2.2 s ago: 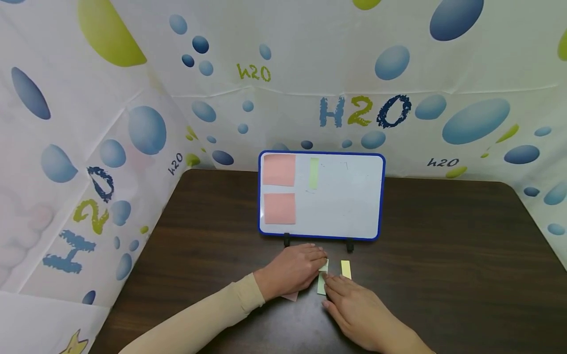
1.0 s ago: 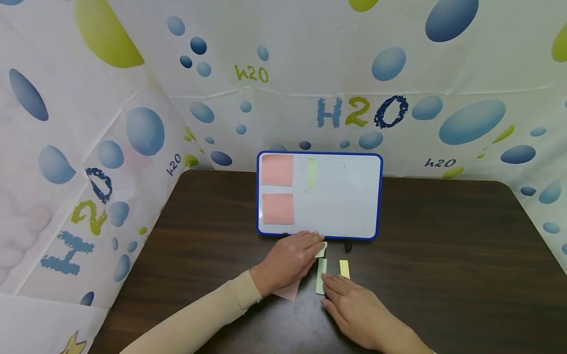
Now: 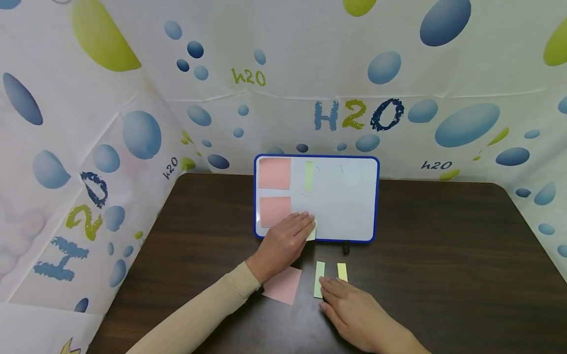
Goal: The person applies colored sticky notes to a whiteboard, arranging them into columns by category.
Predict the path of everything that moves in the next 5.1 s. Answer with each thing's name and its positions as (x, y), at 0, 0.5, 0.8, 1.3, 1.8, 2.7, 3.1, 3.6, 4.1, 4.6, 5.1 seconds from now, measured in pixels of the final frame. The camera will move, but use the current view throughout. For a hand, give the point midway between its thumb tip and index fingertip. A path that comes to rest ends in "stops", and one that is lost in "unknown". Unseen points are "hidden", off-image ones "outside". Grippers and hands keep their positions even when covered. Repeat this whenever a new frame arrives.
green sticky note strip: (312, 234) (310, 223) (309, 218) (308, 214) (308, 215) stops
left hand: (305, 230) (303, 219) (303, 214) stops

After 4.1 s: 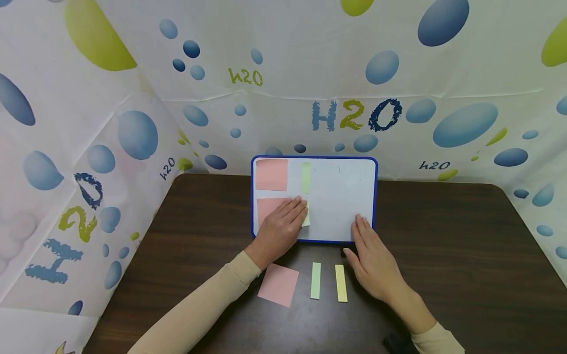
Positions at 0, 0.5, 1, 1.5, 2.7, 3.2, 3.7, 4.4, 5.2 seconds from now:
left hand: (299, 214) (300, 215) (300, 216) (300, 221) (300, 232) (300, 235) (300, 235) (301, 236) (318, 260)

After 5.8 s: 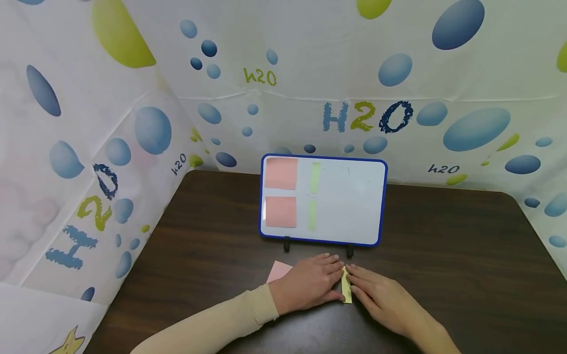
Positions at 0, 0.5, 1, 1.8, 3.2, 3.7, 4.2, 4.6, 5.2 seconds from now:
yellow sticky note strip: (346, 285) (345, 287) (346, 284) (346, 277) (347, 270) (347, 262) (347, 254) (343, 237) (343, 217)
left hand: (338, 283) (339, 288) (340, 285) (338, 281) (339, 269) (341, 261) (339, 252) (335, 235) (334, 214)
right hand: (342, 282) (340, 285) (341, 284) (343, 285) (339, 292) stops

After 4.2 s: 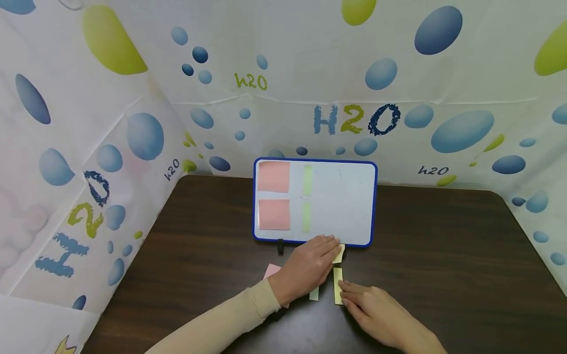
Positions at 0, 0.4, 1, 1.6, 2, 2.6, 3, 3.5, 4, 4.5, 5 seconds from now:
yellow sticky note strip: (339, 255) (335, 238) (334, 218) (331, 197) (335, 188) (336, 180) stops
left hand: (331, 253) (327, 237) (326, 216) (323, 195) (325, 185) (325, 176) (324, 179) stops
right hand: (331, 297) (330, 297) (329, 296) (329, 296) (331, 294) (332, 293) (332, 295) (331, 295) (332, 283) (345, 248) (345, 241)

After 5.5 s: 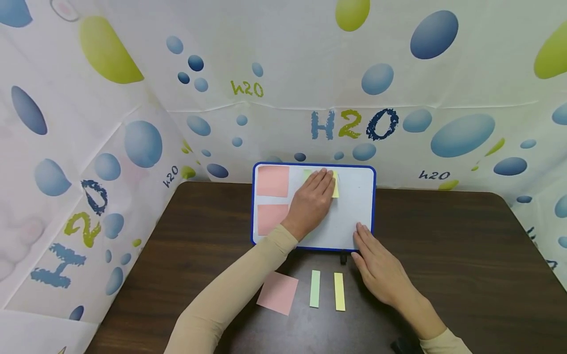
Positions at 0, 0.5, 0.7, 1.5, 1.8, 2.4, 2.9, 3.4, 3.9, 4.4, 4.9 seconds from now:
left hand: (326, 184) (329, 191) (329, 193) (328, 202) (327, 207) (325, 212) (326, 213) (326, 215) (327, 233) (328, 258) (330, 286)

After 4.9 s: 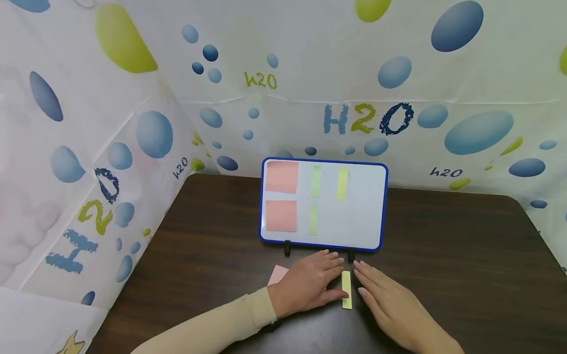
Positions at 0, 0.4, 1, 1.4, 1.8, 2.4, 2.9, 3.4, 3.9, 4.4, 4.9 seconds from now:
yellow sticky note strip: (346, 289) (346, 289) (347, 292) (347, 290) (347, 290) (347, 281) (349, 280) (349, 280) (350, 274) (350, 268) (350, 262)
left hand: (340, 282) (338, 291) (343, 294) (340, 293) (343, 295) (338, 287) (338, 286) (339, 283) (343, 272) (343, 266) (344, 262)
right hand: (349, 280) (344, 291) (343, 294) (346, 293) (345, 291) (343, 300) stops

